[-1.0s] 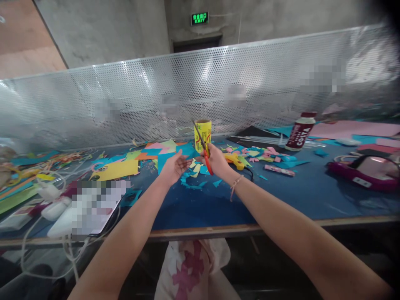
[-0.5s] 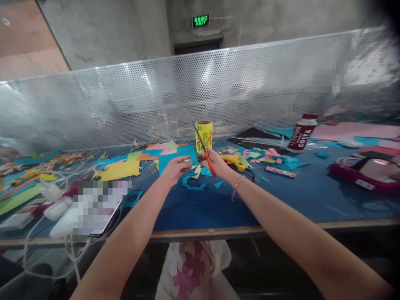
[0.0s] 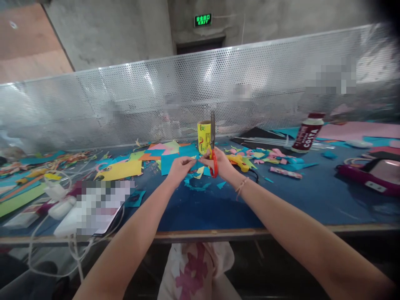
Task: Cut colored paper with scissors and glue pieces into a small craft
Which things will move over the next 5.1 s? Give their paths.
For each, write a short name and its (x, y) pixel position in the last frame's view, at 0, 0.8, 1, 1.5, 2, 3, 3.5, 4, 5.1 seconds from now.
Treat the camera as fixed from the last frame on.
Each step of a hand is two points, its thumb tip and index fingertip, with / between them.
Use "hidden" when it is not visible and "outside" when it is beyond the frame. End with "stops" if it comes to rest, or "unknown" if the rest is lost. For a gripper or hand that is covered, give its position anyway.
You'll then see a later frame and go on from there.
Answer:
red-handled scissors: (213, 148) (200, 163) (201, 163) (200, 163) (199, 163) (200, 162) (200, 162) (201, 162) (210, 175)
small blue paper piece: (198, 157) (173, 150) (174, 151) (173, 152) (173, 152) (177, 154) (177, 154) (180, 154) (195, 160)
left hand: (198, 160)/(196, 163) (178, 148)/(179, 150) (179, 148)/(179, 151) (179, 147)/(179, 150) (179, 147)/(180, 151) (184, 149)/(183, 153) (183, 149)/(182, 154) (186, 152)/(185, 155) (195, 158)/(192, 161)
right hand: (198, 160)/(208, 156) (191, 167)/(201, 171) (191, 166)/(201, 171) (191, 165)/(200, 172) (191, 167)/(204, 174) (192, 163)/(203, 174) unknown

